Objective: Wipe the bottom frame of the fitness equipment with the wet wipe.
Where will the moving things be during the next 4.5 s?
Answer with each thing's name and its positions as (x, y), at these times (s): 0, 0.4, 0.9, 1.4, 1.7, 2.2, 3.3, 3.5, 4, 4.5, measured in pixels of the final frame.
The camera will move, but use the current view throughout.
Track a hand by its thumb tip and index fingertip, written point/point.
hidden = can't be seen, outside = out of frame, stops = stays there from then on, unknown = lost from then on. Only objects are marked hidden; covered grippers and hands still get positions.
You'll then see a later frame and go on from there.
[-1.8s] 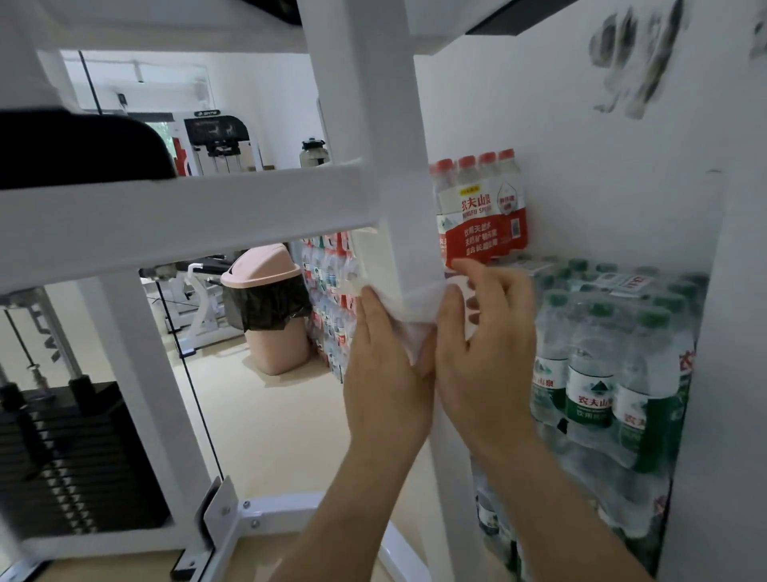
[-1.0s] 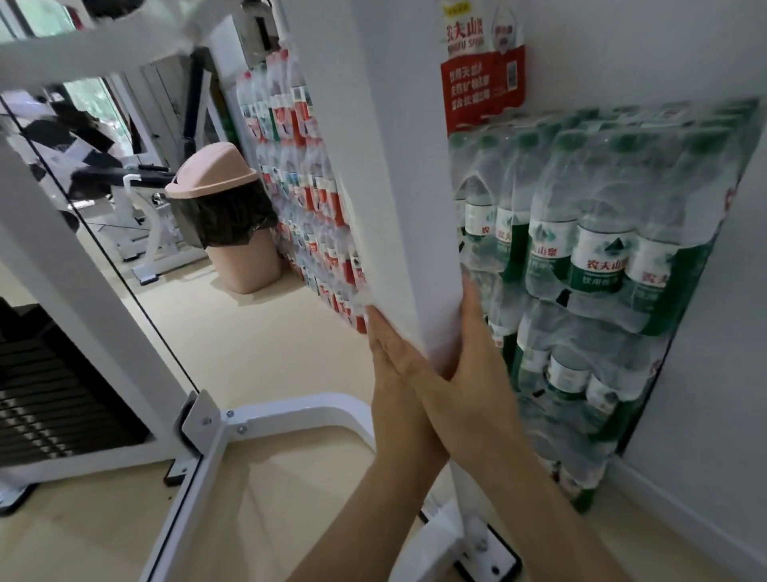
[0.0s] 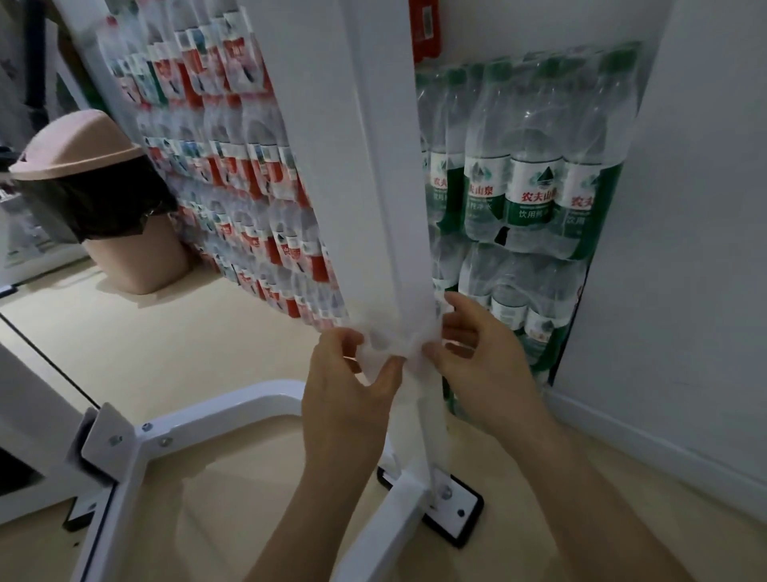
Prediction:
white wet wipe: (395, 341) (401, 361) (399, 415) (417, 481) (416, 431) (424, 475) (407, 506) (414, 486) outside (402, 505)
left hand: (401, 356)/(370, 338) (405, 391)/(376, 343) (404, 432)/(381, 357) (419, 489)/(419, 437) (401, 466)/(408, 443) (433, 518)/(431, 485) (378, 485)/(362, 455) (427, 507)/(397, 481) outside/(341, 567) (415, 540)/(388, 491)
right hand: (410, 344)/(424, 295) (367, 361)/(415, 292) (383, 414)/(410, 381) (395, 452)/(420, 417) (397, 428)/(426, 382) (417, 480)/(425, 446) (430, 515)/(434, 490) (425, 528)/(416, 507) outside/(377, 541) (458, 578)/(413, 542)

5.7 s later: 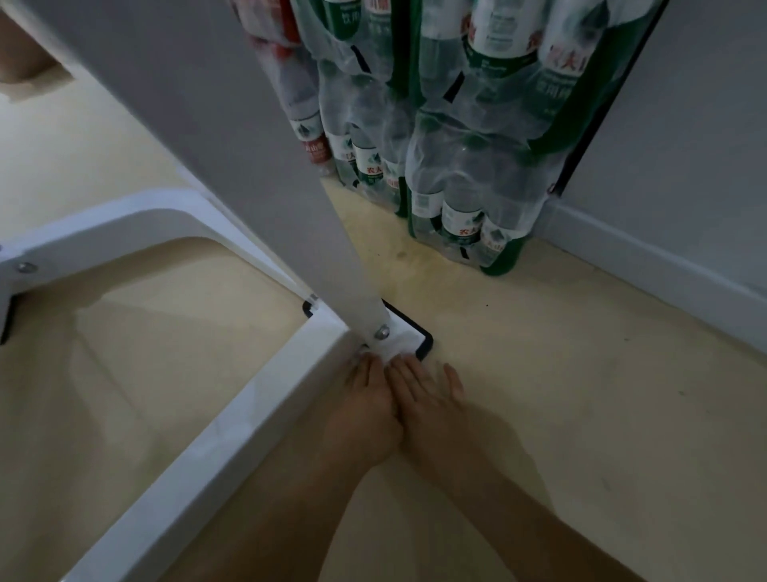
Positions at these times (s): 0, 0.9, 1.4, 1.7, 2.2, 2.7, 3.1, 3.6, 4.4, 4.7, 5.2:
white wet wipe: (389, 355) (363, 291) (408, 351) (393, 358) (328, 372) (293, 356) (283, 386) (182, 503) outside (112, 578) (121, 558)
left hand: (384, 400)/(385, 356) (387, 416)/(389, 353) (382, 406)/(398, 369) (357, 416)/(362, 378) (317, 373)/(324, 393) (279, 373)/(257, 334) (289, 403)/(258, 363) outside/(131, 519) outside outside outside
right hand: (398, 417)/(394, 382) (393, 322)/(372, 295) (413, 386)/(401, 362) (380, 403)/(373, 390) (343, 398)/(329, 358) (341, 399)/(314, 352) (304, 392)/(264, 345) (217, 495)/(178, 458) outside outside/(123, 545) (157, 581)/(115, 521)

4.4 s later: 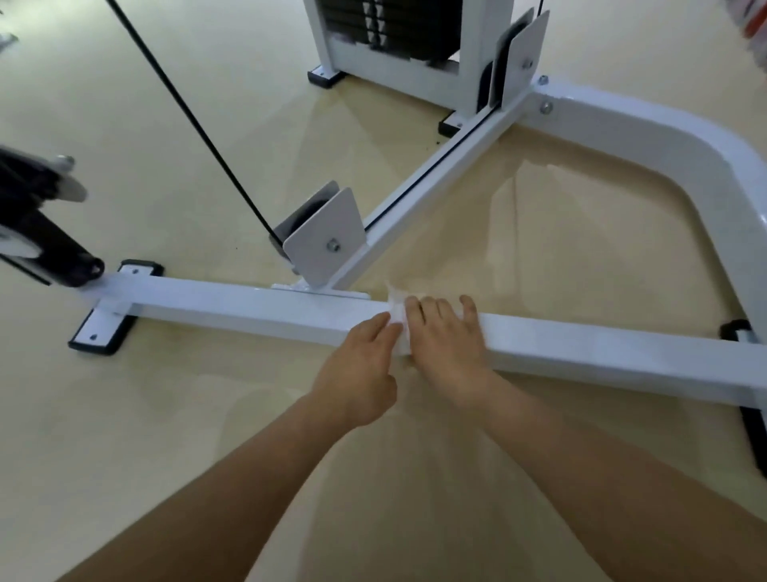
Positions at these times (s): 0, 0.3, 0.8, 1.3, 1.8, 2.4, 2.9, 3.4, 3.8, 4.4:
white wet wipe: (403, 322) (457, 335) (474, 332) (369, 283) (378, 301) (349, 307) (274, 308) (252, 312) (233, 309) (289, 308)
left hand: (384, 369)/(399, 322) (367, 366)/(397, 316) (362, 355)/(386, 296) (378, 354)/(380, 286) (366, 365)/(365, 290) (328, 362)/(354, 301) (268, 331)/(261, 295) (232, 327)/(255, 277) (229, 325)/(224, 287) (262, 338)/(263, 296)
right hand: (420, 339)/(418, 309) (471, 364)/(479, 327) (477, 366)/(494, 311) (371, 340)/(357, 290) (412, 319)/(401, 312) (384, 344)/(359, 283) (322, 355)/(323, 298) (319, 399)/(336, 338) (325, 397)/(338, 342) (288, 370)/(312, 324)

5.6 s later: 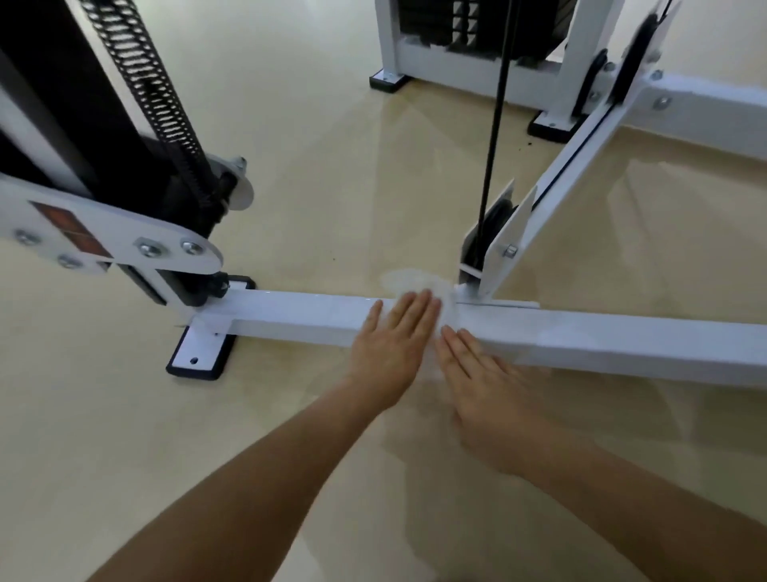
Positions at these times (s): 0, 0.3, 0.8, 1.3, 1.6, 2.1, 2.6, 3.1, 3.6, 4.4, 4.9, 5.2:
white wet wipe: (422, 306) (388, 334) (538, 342) (532, 335) (536, 349) (541, 337) (680, 318) (556, 337) (433, 304) (314, 311) (395, 316) (299, 300)
left hand: (422, 344)/(436, 301) (370, 344)/(375, 292) (485, 375)/(543, 335) (491, 354)/(539, 310) (490, 370)/(524, 314) (509, 387)/(521, 332) (537, 383)/(548, 343) (550, 370)/(557, 331) (417, 433)/(416, 393) (308, 368)/(305, 314) (304, 370)/(317, 337) (284, 375)/(304, 330)
right hand: (457, 390)/(439, 330) (422, 390)/(407, 334) (573, 370)/(555, 307) (528, 351)/(542, 289) (506, 348)/(516, 312) (531, 348)/(550, 282) (610, 383)/(623, 335) (554, 367)/(579, 332) (430, 330)/(397, 296) (302, 353)/(302, 292) (402, 337)/(401, 291) (308, 328)/(295, 289)

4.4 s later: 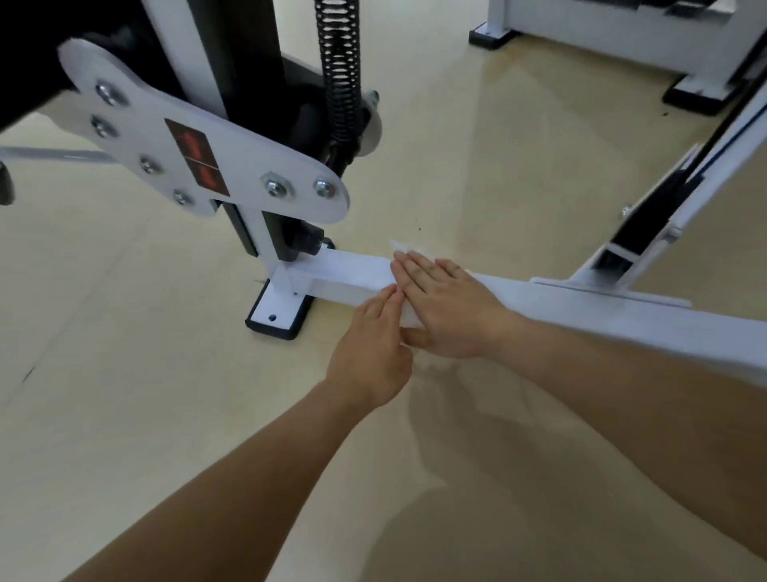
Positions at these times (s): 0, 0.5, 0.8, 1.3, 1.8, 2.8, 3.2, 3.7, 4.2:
white wet wipe: (409, 282) (501, 297) (395, 268) (395, 276) (292, 286) (235, 215) (243, 184) (260, 193) (310, 189)
left hand: (399, 342)/(399, 284) (398, 344)/(412, 310) (374, 346)/(397, 301) (352, 328)/(342, 271) (287, 323)/(296, 284) (202, 181)/(214, 201) (215, 171)/(195, 173) (249, 187)/(238, 182) (287, 169)/(274, 168)
right hand: (394, 325)/(396, 260) (508, 321)/(511, 270) (402, 299)/(391, 255) (406, 292)/(414, 256) (306, 332)/(300, 301) (267, 185)/(256, 183) (265, 151)/(268, 142) (317, 184)/(318, 179) (315, 208)/(328, 218)

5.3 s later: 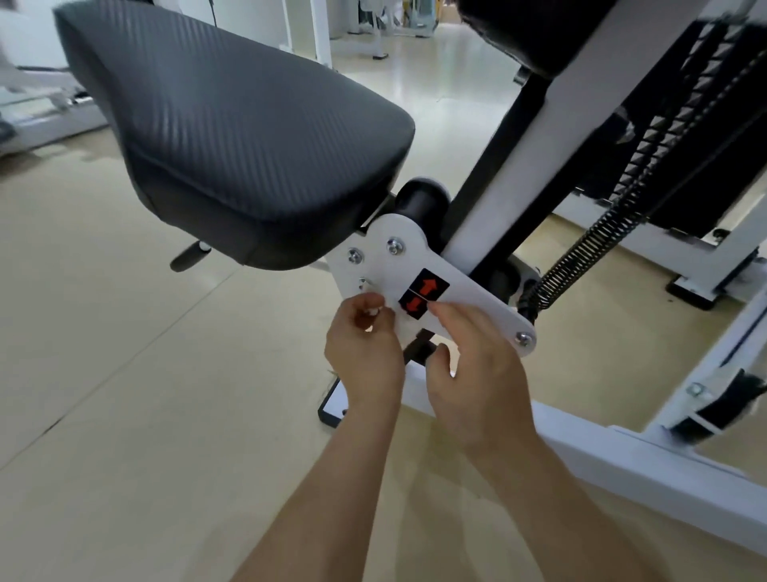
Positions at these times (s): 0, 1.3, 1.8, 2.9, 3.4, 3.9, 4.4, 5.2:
white wet wipe: (386, 306) (387, 213) (443, 265) (536, 346) (510, 366) (407, 329) (369, 343) (343, 385)
left hand: (382, 312)/(382, 298) (377, 263)/(387, 210) (426, 288)/(420, 248) (499, 391)/(528, 358) (466, 369)/(500, 357) (400, 325)/(406, 319) (365, 352)/(378, 350) (352, 419)/(361, 400)
right hand: (446, 344)/(432, 303) (404, 237)/(402, 232) (483, 258)/(480, 265) (534, 357)/(528, 377) (498, 366)/(485, 374) (414, 341)/(400, 327) (390, 365)/(370, 352) (365, 434)/(362, 398)

